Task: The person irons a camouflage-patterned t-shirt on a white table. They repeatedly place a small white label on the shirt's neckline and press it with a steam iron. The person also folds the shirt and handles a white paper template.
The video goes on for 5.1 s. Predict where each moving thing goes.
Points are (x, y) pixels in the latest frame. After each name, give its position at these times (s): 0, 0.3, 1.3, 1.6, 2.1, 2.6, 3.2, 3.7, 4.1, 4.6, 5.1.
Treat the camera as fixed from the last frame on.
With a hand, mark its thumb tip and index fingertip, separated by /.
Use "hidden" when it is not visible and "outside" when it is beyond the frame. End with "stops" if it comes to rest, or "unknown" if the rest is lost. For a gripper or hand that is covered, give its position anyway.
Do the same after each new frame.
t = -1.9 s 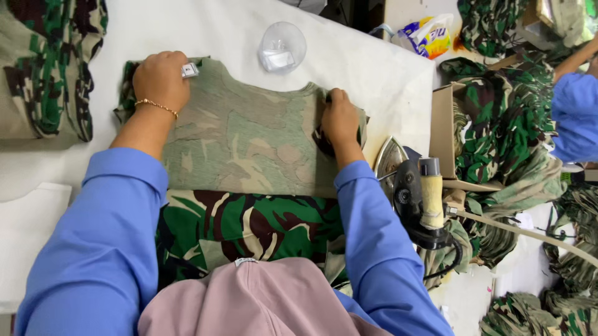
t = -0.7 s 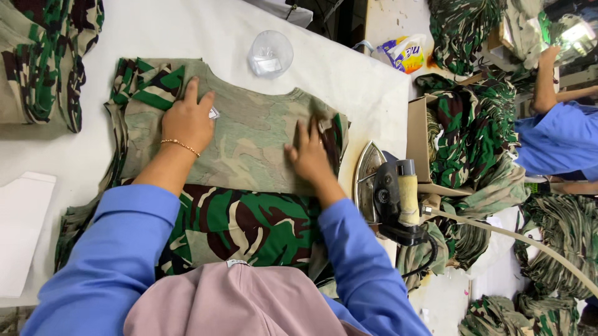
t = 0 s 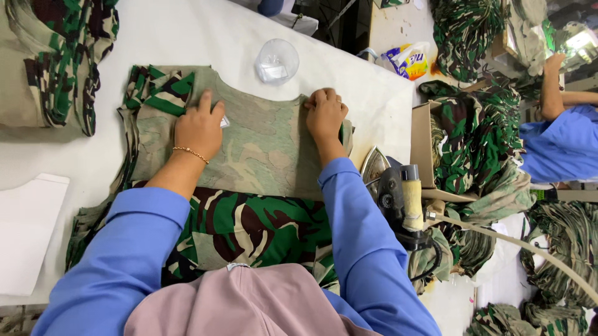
stack of white labels: (224, 121) (263, 136) (227, 228) (232, 233) (237, 229) (251, 169) (237, 120) (232, 119) (236, 122) (238, 122) (202, 129)
white XL label: hidden hidden hidden hidden (286, 192) (278, 164) (255, 125) (257, 124) stops
left hand: (219, 121)/(220, 111) (256, 138)/(266, 125) (225, 204)/(243, 194) (227, 203)/(243, 198) (253, 204)/(254, 200) (275, 175)/(268, 167) (241, 125)/(243, 114) (239, 129)/(241, 110) (242, 133)/(245, 116) (244, 130)/(246, 114) (219, 130)/(219, 110)
right hand: (307, 105)/(313, 102) (274, 147)/(285, 127) (237, 250)/(240, 222) (245, 255)/(254, 244) (300, 192)/(302, 177) (281, 165)/(284, 158) (260, 126)/(260, 121) (270, 138)/(273, 121) (264, 135)/(267, 119) (266, 135)/(269, 119) (363, 154)/(376, 134)

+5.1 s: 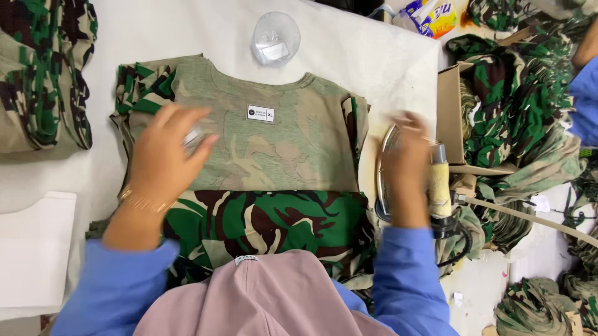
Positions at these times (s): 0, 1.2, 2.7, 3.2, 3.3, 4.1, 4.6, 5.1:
steam iron: (420, 183) (337, 135) (418, 185) stops
stack of white labels: (193, 137) (136, 249) (229, 260) (127, 238) (135, 211) (176, 69) (225, 139) (212, 128)
camouflage shirt panel: (260, 222) (260, 222) (255, 230) (252, 217) (252, 172) (252, 135) (252, 140) (252, 140)
left hand: (212, 136)/(209, 113) (154, 236)/(154, 221) (224, 262)/(225, 258) (131, 246)/(151, 232) (138, 167)/(141, 158) (178, 72)/(175, 64) (223, 137)/(239, 127) (216, 127)/(220, 111)
right hand: (378, 141)/(391, 118) (327, 94)/(350, 92) (280, 267)/(285, 259) (372, 235)/(353, 219) (378, 182)/(376, 181) (314, 86)/(319, 84) (253, 141)/(247, 105) (262, 193)/(267, 159)

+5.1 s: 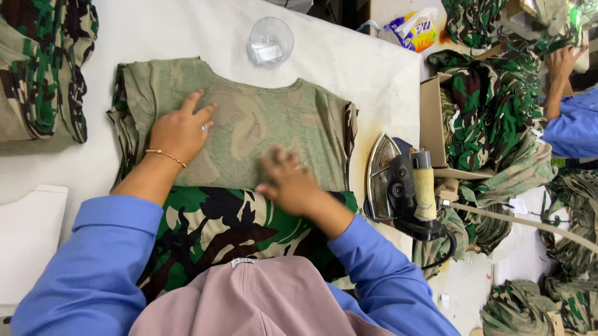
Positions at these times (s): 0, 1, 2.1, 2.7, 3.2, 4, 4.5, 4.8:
stack of white labels: (205, 128) (241, 240) (219, 217) (235, 115) (237, 118) (197, 138) (247, 118) (247, 117)
white XL label: hidden hidden (250, 223) (254, 116) (256, 113) stops
left hand: (209, 126)/(213, 111) (244, 195)/(269, 200) (244, 221)/(236, 214) (244, 129)/(239, 107) (242, 125)/(243, 107) (213, 143)/(209, 129) (253, 126)/(250, 109) (253, 125)/(251, 108)
right hand: (253, 190)/(258, 158) (244, 232)/(244, 219) (256, 223)/(260, 209) (262, 124)/(263, 104) (261, 124)/(263, 106) (415, 165)/(439, 149) (399, 164)/(424, 159) (399, 162)/(423, 160)

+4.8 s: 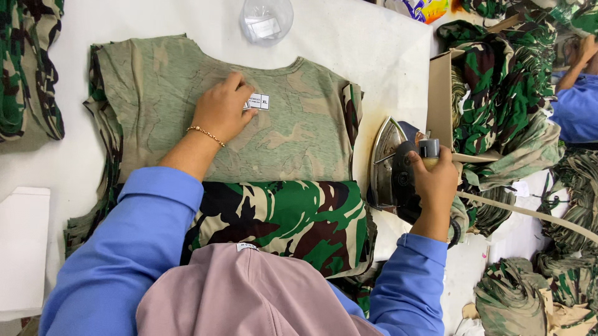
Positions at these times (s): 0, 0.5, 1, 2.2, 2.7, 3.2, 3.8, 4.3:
steam iron: (406, 174) (405, 173) (332, 136) (405, 183) (412, 179) stops
stack of white labels: (246, 105) (244, 105) (143, 176) (167, 201) (174, 281) (131, 306) (206, 247) (116, 134)
camouflage shirt panel: (263, 217) (263, 217) (263, 217) (263, 217) (263, 217) (231, 225) (242, 223) (246, 149)
left hand: (252, 115)/(250, 95) (250, 116)/(249, 95) (173, 168)/(165, 143) (179, 202)/(181, 179) (171, 284)/(180, 259) (136, 303)/(137, 306) (202, 255)/(213, 237) (136, 131)/(139, 122)
right hand: (409, 153)/(434, 151) (416, 150)/(422, 153) (320, 123)/(344, 100) (413, 160)/(442, 154) (273, 232)/(280, 204) (210, 307)/(218, 280) (240, 267)/(233, 255) (373, 151)/(365, 135)

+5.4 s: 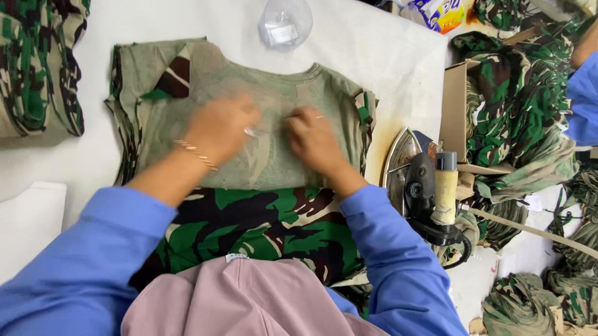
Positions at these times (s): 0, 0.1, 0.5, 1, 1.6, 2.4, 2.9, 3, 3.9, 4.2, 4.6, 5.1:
steam iron: (424, 187) (424, 187) (424, 187) (424, 187) (424, 187) (424, 187) (424, 187) (424, 187) (424, 187) (424, 187) (413, 187) (274, 112)
stack of white labels: (249, 132) (246, 131) (234, 129) (219, 126) (235, 251) (227, 238) (241, 119) (247, 101) (244, 110) (196, 104) (80, 186) (132, 222)
white XL label: hidden hidden hidden hidden hidden (262, 229) (273, 121) (270, 105) stops
left hand: (244, 124)/(247, 123) (253, 127)/(266, 118) (213, 106)/(219, 85) (218, 123)/(222, 111) (242, 202)/(275, 198) (257, 224)/(262, 210) (259, 128)/(250, 115) (258, 116)/(253, 96) (249, 117)/(250, 98) (215, 110)/(213, 83) (110, 176)/(105, 160) (160, 211)/(161, 195)
right hand: (288, 136)/(287, 124) (275, 132)/(273, 114) (288, 142)/(300, 112) (297, 105)/(310, 76) (244, 238)/(244, 228) (280, 245)/(276, 254) (287, 120)/(288, 116) (284, 106)/(284, 96) (272, 117)/(276, 99) (374, 123)/(391, 103) (417, 172)/(427, 170) (249, 83)/(275, 72)

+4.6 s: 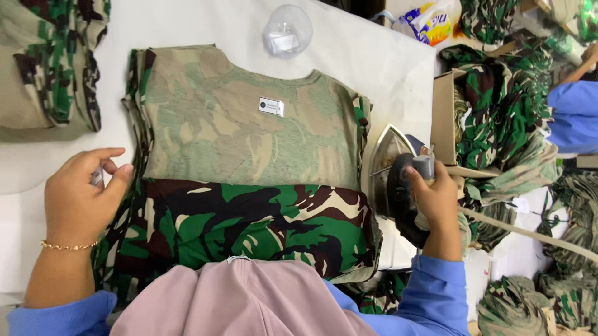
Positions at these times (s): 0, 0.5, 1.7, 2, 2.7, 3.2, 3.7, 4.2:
steam iron: (407, 185) (277, 113) (419, 188) stops
stack of white labels: (97, 176) (146, 209) (228, 257) (236, 264) (168, 185) (195, 102) (197, 60) hidden
camouflage shirt panel: (257, 222) (257, 222) (254, 218) (255, 217) (263, 194) (256, 149) (261, 134) (260, 131)
left hand: (125, 168)/(120, 153) (171, 199)/(173, 185) (238, 259)/(242, 249) (248, 273)/(243, 255) (168, 190)/(187, 175) (208, 112)/(196, 110) (199, 63)/(193, 66) (205, 62)/(187, 40)
right hand: (410, 168)/(419, 168) (255, 83)/(279, 74) (256, 268)/(265, 254) (269, 248)/(278, 244) (376, 196)/(363, 191) (317, 126)/(330, 126) (340, 85)/(343, 86) (327, 95)/(331, 78)

